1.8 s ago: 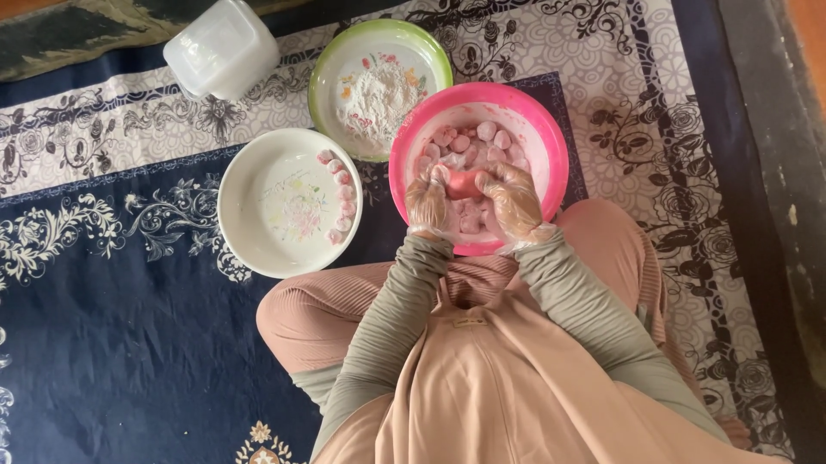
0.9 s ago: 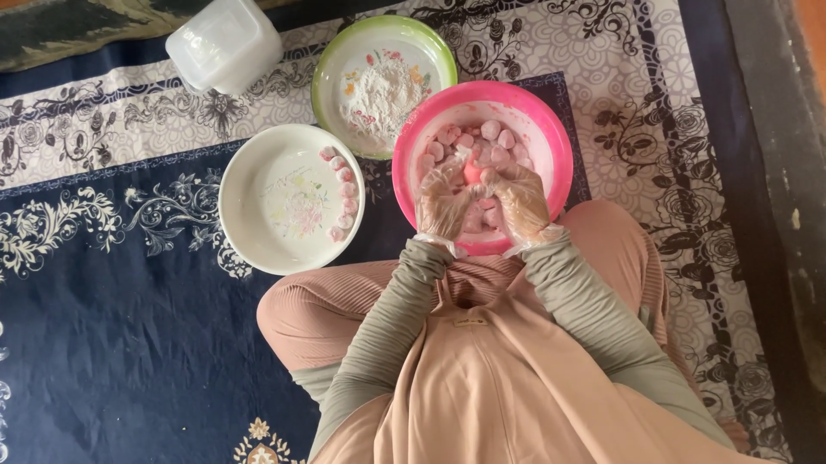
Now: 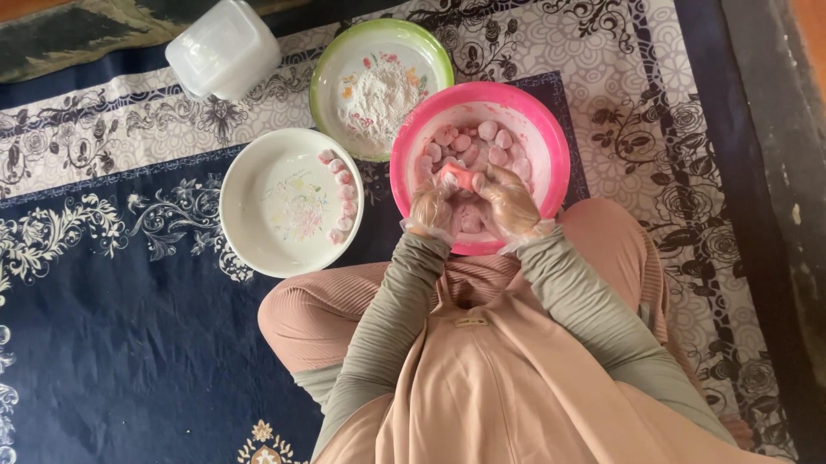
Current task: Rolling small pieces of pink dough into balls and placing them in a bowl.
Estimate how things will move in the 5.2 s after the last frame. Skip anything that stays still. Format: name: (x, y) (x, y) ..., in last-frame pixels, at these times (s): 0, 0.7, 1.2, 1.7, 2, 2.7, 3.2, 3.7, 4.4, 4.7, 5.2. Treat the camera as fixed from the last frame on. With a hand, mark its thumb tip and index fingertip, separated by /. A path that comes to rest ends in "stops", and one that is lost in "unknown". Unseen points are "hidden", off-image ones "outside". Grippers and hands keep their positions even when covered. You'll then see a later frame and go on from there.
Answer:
piece of pink dough: (456, 177) (434, 162) (471, 175) (496, 174) (495, 168) (468, 170) (474, 180) (471, 179) (466, 174) (467, 176) (480, 179)
small scrap of pink dough: hidden (481, 198) (471, 212) stops
left hand: (464, 177)/(453, 155) (445, 168)/(438, 163) (477, 185)/(467, 170) (479, 189)/(474, 183) (489, 188)/(483, 182) (468, 174)/(448, 158) (466, 171)/(457, 171) (453, 168)/(456, 162) (483, 189)/(466, 165) (488, 187)/(460, 158) (484, 197)/(470, 163)
right hand: (466, 172)/(465, 179) (477, 215)/(481, 209) (461, 168)/(465, 170) (504, 153)/(498, 166) (501, 153)/(498, 163) (457, 182)/(467, 159) (476, 171)/(477, 174) (478, 167)/(478, 167) (481, 168)/(480, 176) (454, 187)/(464, 153) (491, 167)/(490, 176)

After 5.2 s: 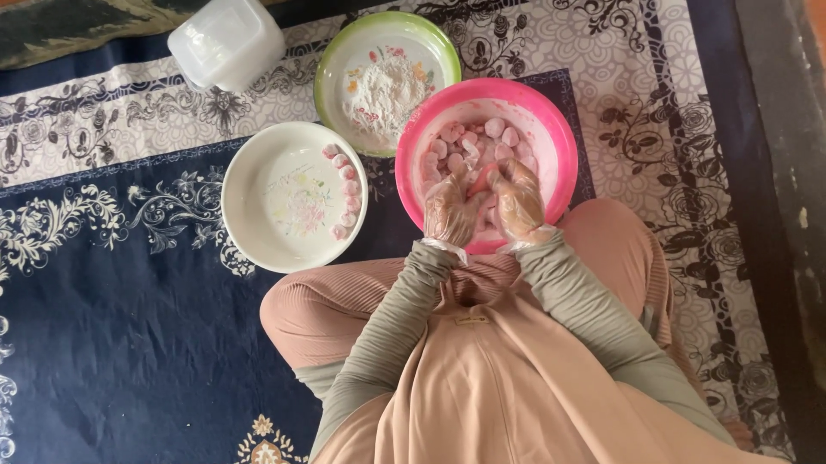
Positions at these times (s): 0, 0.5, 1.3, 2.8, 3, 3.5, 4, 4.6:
piece of pink dough: (484, 178) (495, 180) (461, 168) (470, 180) (475, 176) (478, 167) (473, 170) (489, 176)
left hand: (488, 196)/(475, 162) (495, 201)/(473, 165) (473, 182)/(465, 168) (458, 167)/(454, 168) (456, 154)/(447, 145) (499, 187)/(475, 159) (481, 181)/(468, 157) (491, 187)/(482, 187)
right hand: (495, 165)/(493, 175) (506, 159)/(498, 175) (457, 181)/(461, 174) (479, 174)/(477, 167) (480, 169)/(483, 164) (486, 174)/(492, 165) (475, 179)/(477, 149) (486, 165)/(480, 176)

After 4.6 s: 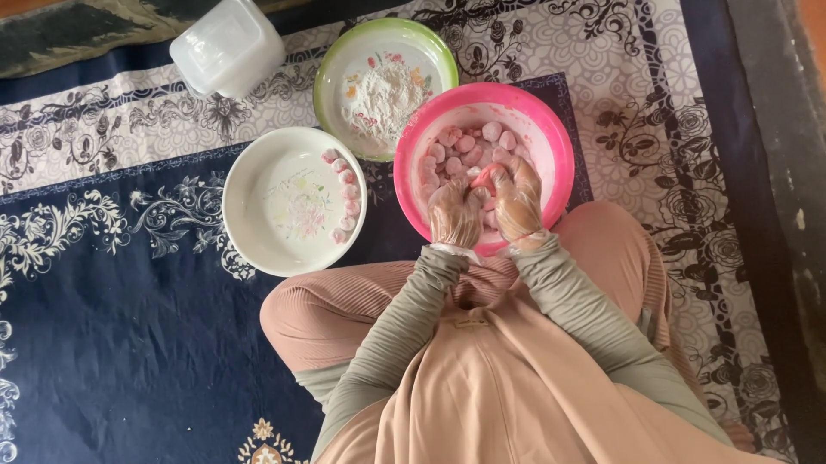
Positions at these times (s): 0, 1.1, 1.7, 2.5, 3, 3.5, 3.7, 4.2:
piece of pink dough: (485, 177) (479, 174) (475, 182) (496, 180) (463, 176) (467, 171) (472, 169) (470, 180)
left hand: (487, 188)/(478, 188) (495, 179)/(480, 177) (489, 188)/(476, 183) (485, 194)/(479, 181) (454, 168)/(434, 156) (460, 177)/(453, 166) (469, 173)/(453, 154) (453, 171)/(445, 158)
right hand: (482, 165)/(475, 177) (463, 181)/(469, 158) (479, 169)/(481, 167) (509, 151)/(509, 162) (460, 192)/(460, 166) (458, 185)/(470, 155) (461, 180)/(476, 154) (473, 180)/(480, 172)

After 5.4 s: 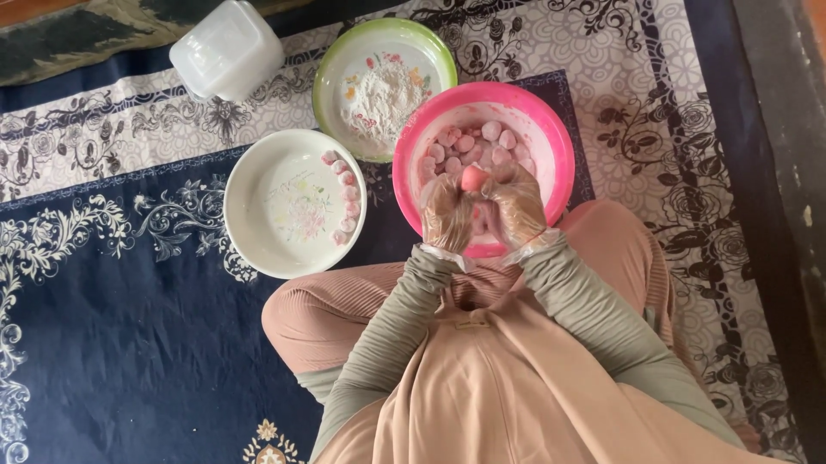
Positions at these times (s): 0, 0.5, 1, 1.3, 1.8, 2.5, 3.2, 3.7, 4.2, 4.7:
piece of pink dough: (474, 179) (470, 184) (469, 172) (466, 179) (466, 189) (471, 193) (452, 181) (464, 192) (467, 184) (466, 182)
left hand: (471, 176)/(463, 184) (481, 199)/(476, 211) (473, 180)/(461, 167) (484, 185)/(476, 178) (448, 183)/(462, 179) (468, 192)/(479, 186) (461, 187)/(457, 167) (462, 179)/(473, 194) (460, 187)/(463, 174) (442, 170)/(455, 171)
right hand: (475, 174)/(491, 179) (471, 188)/(470, 173) (457, 178)/(465, 151) (469, 179)/(476, 177) (457, 187)/(465, 181) (471, 194)/(478, 172) (470, 189)/(471, 173) (469, 186)/(470, 182) (470, 176)/(472, 164) (457, 196)/(464, 166)

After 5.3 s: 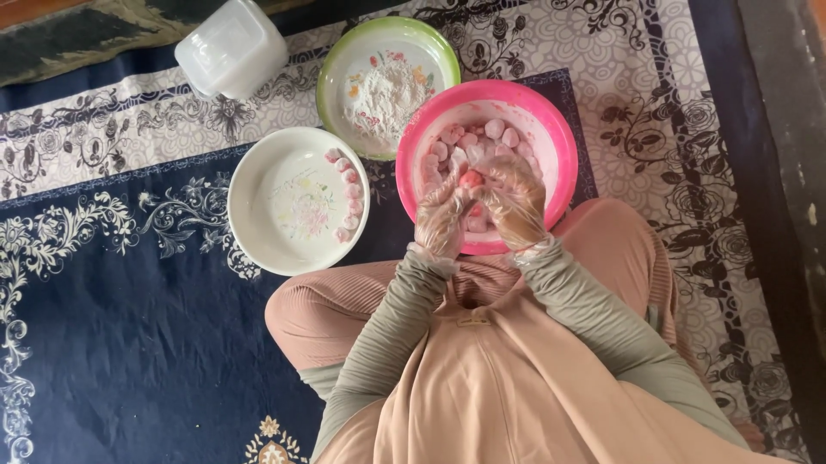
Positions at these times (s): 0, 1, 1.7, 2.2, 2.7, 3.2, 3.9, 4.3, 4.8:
left hand: (474, 188)/(461, 165) (473, 187)/(477, 173) (468, 176)/(473, 166) (460, 165)/(467, 169) (465, 186)/(461, 162) (461, 185)/(465, 185) (470, 196)/(464, 164) (465, 221)/(473, 195) (469, 220)/(470, 172)
right hand: (466, 188)/(477, 165) (467, 187)/(471, 182) (469, 193)/(473, 184) (474, 178)/(473, 170) (478, 167)/(477, 153) (471, 183)/(470, 177) (472, 213)/(472, 152) (461, 252)/(463, 175) (475, 248)/(485, 178)

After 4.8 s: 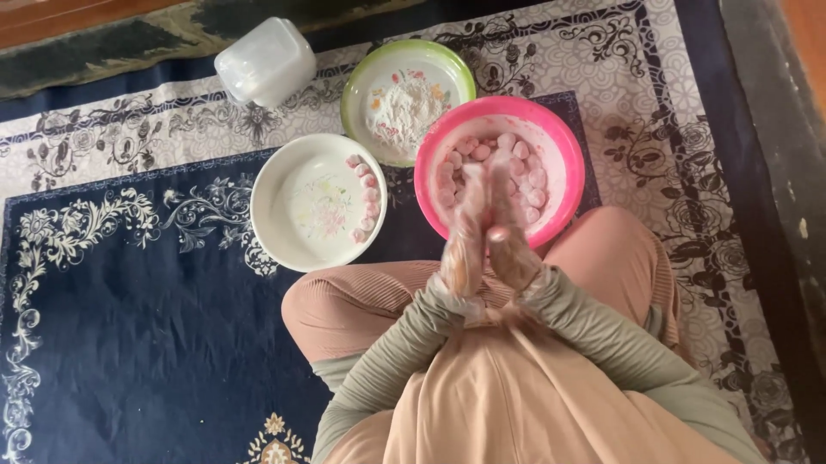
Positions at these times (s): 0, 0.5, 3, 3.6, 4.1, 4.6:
left hand: (479, 211)/(481, 170) (467, 216)/(462, 174) (456, 195)/(465, 160) (487, 189)/(471, 159) (473, 189)/(481, 156) (432, 181)/(472, 157)
right hand: (484, 234)/(495, 173) (477, 251)/(466, 158) (471, 172)/(480, 120) (472, 183)/(491, 127) (506, 186)/(499, 125) (500, 201)/(487, 131)

